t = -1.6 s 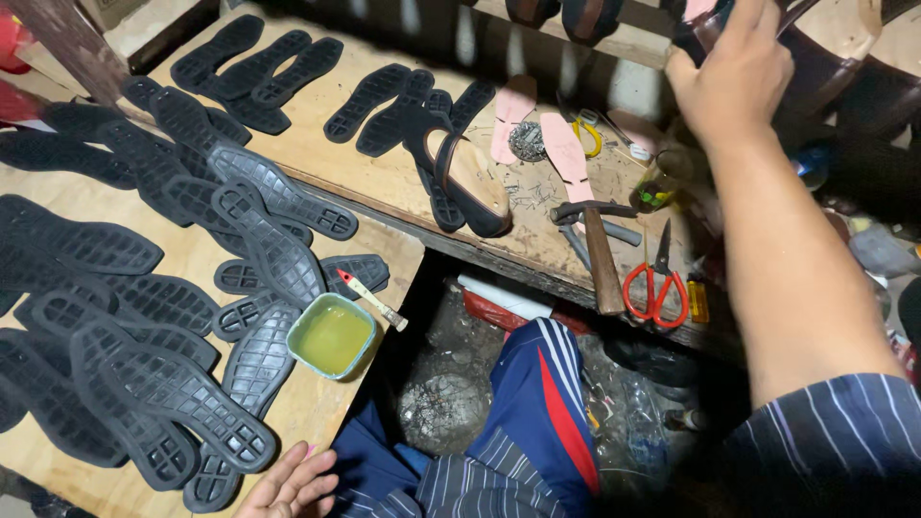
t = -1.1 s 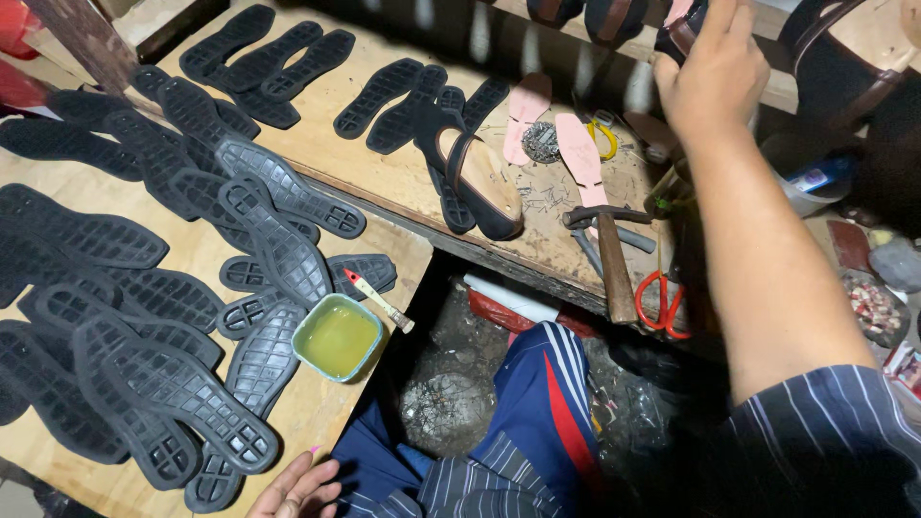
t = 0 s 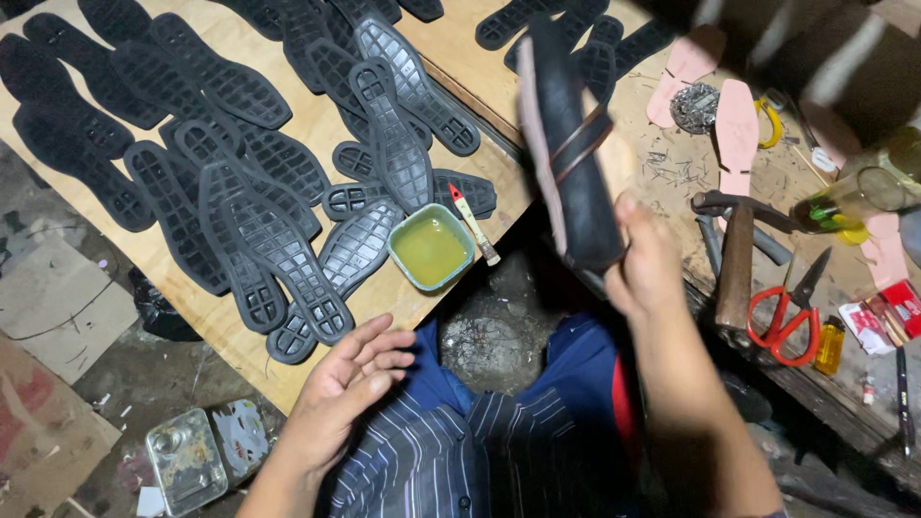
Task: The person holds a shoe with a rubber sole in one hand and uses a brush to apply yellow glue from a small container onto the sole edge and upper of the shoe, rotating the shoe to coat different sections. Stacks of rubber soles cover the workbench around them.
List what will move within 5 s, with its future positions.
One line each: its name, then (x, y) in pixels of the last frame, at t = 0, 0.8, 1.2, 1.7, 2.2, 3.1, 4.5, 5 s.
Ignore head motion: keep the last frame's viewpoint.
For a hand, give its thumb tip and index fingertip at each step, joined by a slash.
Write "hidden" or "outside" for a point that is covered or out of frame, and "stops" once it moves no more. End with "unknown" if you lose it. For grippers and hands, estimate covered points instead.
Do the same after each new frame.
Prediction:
black sandal with brown-edged strap and pink underside: (573, 151) (329, 366) (336, 376) (303, 370) (305, 331) (392, 312) (346, 354) (390, 349)
glue brush with cream handle and red tip: (473, 223) (475, 220) (529, 175) (454, 232) (511, 252) (538, 306) (531, 250) (538, 319)
left hand: (385, 373)/(390, 320) (296, 409)/(344, 345) (298, 417)/(350, 351) (341, 413)/(320, 347) (376, 351)/(253, 320) (431, 380)/(379, 354) (407, 373)/(302, 356) (427, 394)/(358, 389)
right hand: (624, 191)/(598, 187) (475, 228)/(489, 208) (507, 189)/(511, 174) (445, 241)/(452, 230) (508, 245)/(505, 243) (501, 318)/(502, 295) (518, 246)/(509, 245) (499, 319)/(507, 294)

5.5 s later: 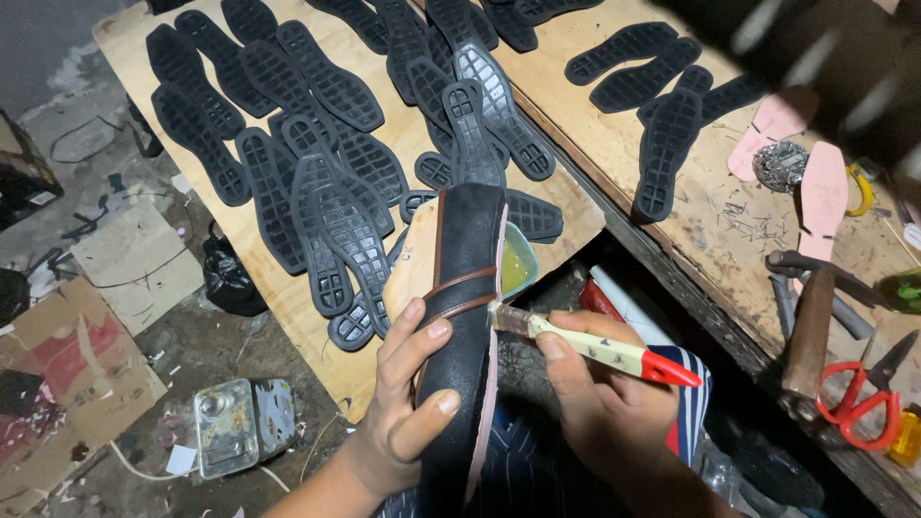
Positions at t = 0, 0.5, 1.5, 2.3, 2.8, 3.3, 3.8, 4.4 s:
black sandal with brown-edged strap and pink underside: (460, 338) (460, 330) (460, 327) (448, 318) (452, 310) (439, 299) stops
glue brush with cream handle and red tip: (593, 345) (595, 343) (590, 349) (548, 470) (573, 363) (564, 366) (566, 413) (555, 361)
left hand: (468, 402)/(454, 399) (473, 402)/(452, 395) (479, 398)/(453, 380) (478, 381)/(444, 350) (478, 363)/(447, 335) (473, 344)/(438, 311) (467, 330)/(422, 283) (469, 335)/(429, 275)
right hand: (549, 349)/(560, 323) (553, 347)/(557, 320) (553, 352)/(553, 326) (515, 439)/(528, 421) (536, 363)/(539, 335) (523, 369)/(526, 338) (520, 406)/(523, 379) (515, 361)/(516, 337)

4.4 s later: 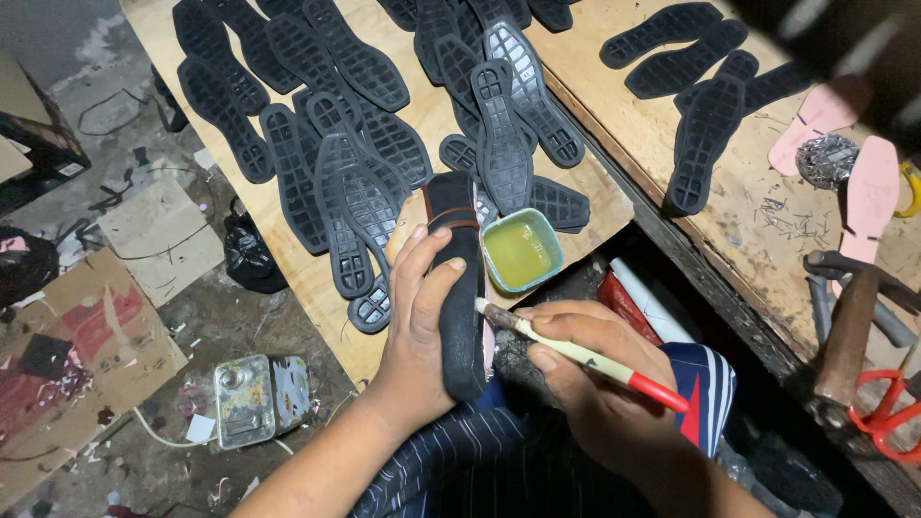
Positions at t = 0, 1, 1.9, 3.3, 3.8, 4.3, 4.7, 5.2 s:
black sandal with brown-edged strap and pink underside: (458, 285) (460, 281) (468, 281) (407, 328) (465, 341) (473, 349) (475, 344) (474, 341)
glue brush with cream handle and red tip: (581, 355) (601, 396) (610, 415) (581, 249) (639, 355) (627, 326) (635, 347) (633, 384)
left hand: (491, 324)/(455, 262) (505, 328)/(453, 245) (519, 331)/(464, 238) (447, 399)/(376, 260) (496, 398)/(462, 279) (500, 402)/(477, 293) (502, 399)/(479, 284) (504, 406)/(470, 270)
right hand: (540, 353)/(542, 329) (553, 384)/(563, 360) (558, 401)/(565, 368) (564, 258)/(569, 248) (599, 356)/(608, 326) (586, 340)/(581, 312) (582, 354)/(584, 323) (572, 371)/(579, 346)

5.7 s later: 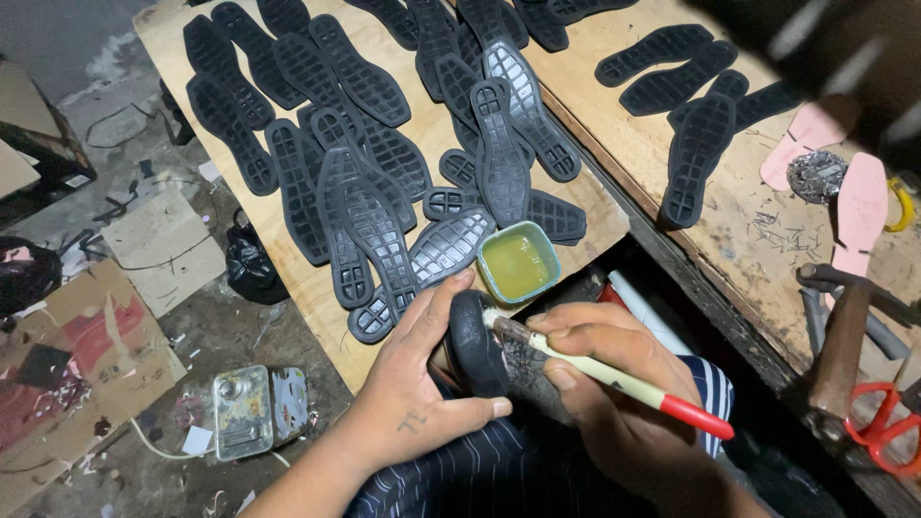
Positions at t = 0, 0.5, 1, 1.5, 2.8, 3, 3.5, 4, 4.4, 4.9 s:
black sandal with brown-edged strap and pink underside: (472, 345) (471, 341) (467, 334) (424, 331) (496, 326) (498, 324) (495, 322) (494, 325) (487, 323) (494, 323)
glue brush with cream handle and red tip: (607, 376) (600, 386) (593, 395) (538, 251) (647, 287) (650, 264) (646, 287) (626, 297) (621, 312) (621, 294)
left hand: (502, 410)/(469, 273) (504, 405)/(457, 266) (506, 399)/(457, 261) (334, 275)/(390, 253) (494, 380)/(487, 264) (497, 387)/(489, 264) (498, 384)/(484, 261) (496, 382)/(484, 259) (491, 370)/(480, 255) (498, 379)/(489, 260)
right hand: (556, 368)/(562, 338) (550, 374)/(560, 351) (541, 385)/(549, 356) (522, 265)/(529, 253) (614, 277)/(612, 261) (622, 264)/(617, 243) (611, 284)/(617, 262) (587, 289)/(599, 268) (583, 307)/(587, 287) (586, 285)/(594, 261)

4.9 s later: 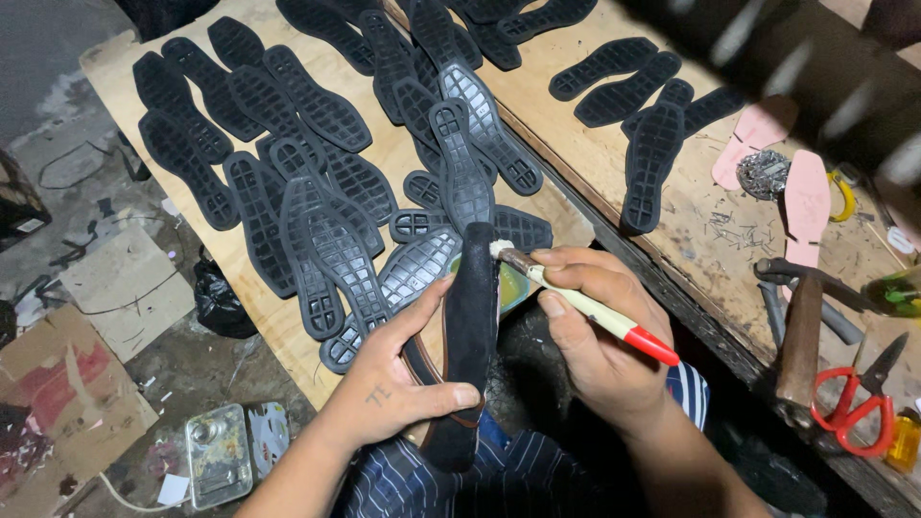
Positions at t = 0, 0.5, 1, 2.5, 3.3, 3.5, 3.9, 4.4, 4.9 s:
black sandal with brown-edged strap and pink underside: (466, 342) (467, 342) (467, 338) (423, 348) (455, 357) (458, 355) (464, 357) (461, 359) (458, 361)
glue brush with cream handle and red tip: (584, 305) (579, 312) (578, 319) (512, 266) (591, 262) (590, 303) (596, 284) (584, 297) (578, 314)
left hand: (473, 399)/(458, 279) (473, 394)/(454, 278) (471, 386)/(457, 276) (375, 347)/(408, 294) (443, 379)/(429, 299) (446, 386)/(431, 303) (454, 391)/(434, 303) (448, 376)/(432, 300) (445, 367)/(431, 300)
right hand: (550, 298)/(555, 274) (546, 305)/(550, 282) (545, 317)/(546, 291) (500, 276)/(504, 265) (580, 268)/(567, 252) (561, 298)/(556, 283) (571, 288)/(566, 266) (558, 305)/(556, 282) (550, 321)/(547, 299)

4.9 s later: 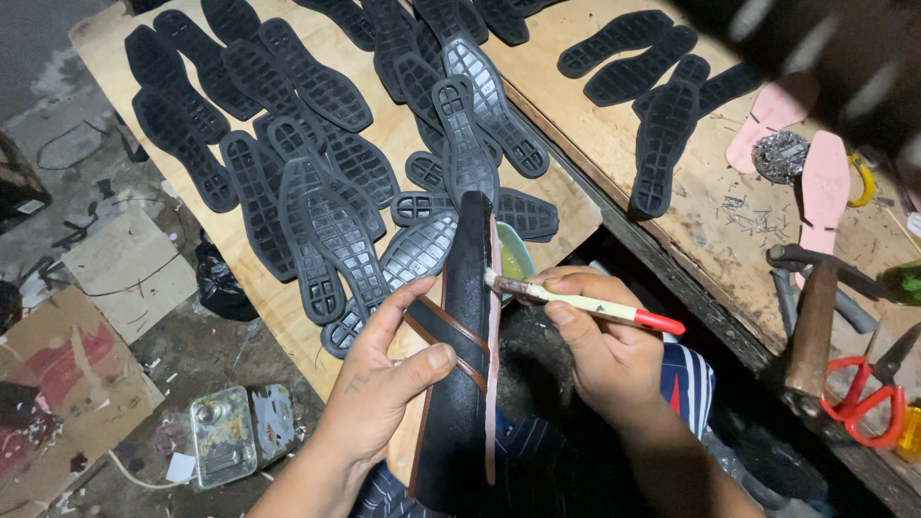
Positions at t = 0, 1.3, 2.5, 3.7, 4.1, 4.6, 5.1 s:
black sandal with brown-edged strap and pink underside: (460, 348) (459, 346) (455, 336) (394, 322) (403, 331) (451, 340) (455, 333)
glue brush with cream handle and red tip: (584, 302) (578, 332) (586, 348) (542, 269) (561, 270) (566, 313) (583, 334)
left hand: (448, 354)/(434, 286) (446, 342)/(434, 285) (444, 351)/(422, 278) (344, 330)/(391, 300) (345, 339)/(397, 307) (416, 346)/(442, 304) (427, 355)/(439, 301)
right hand: (556, 309)/(552, 286) (552, 337)/(549, 314) (553, 352)/(551, 333) (530, 276)/(531, 261) (546, 281)/(547, 270) (541, 335)/(539, 308) (533, 343)/(543, 317)

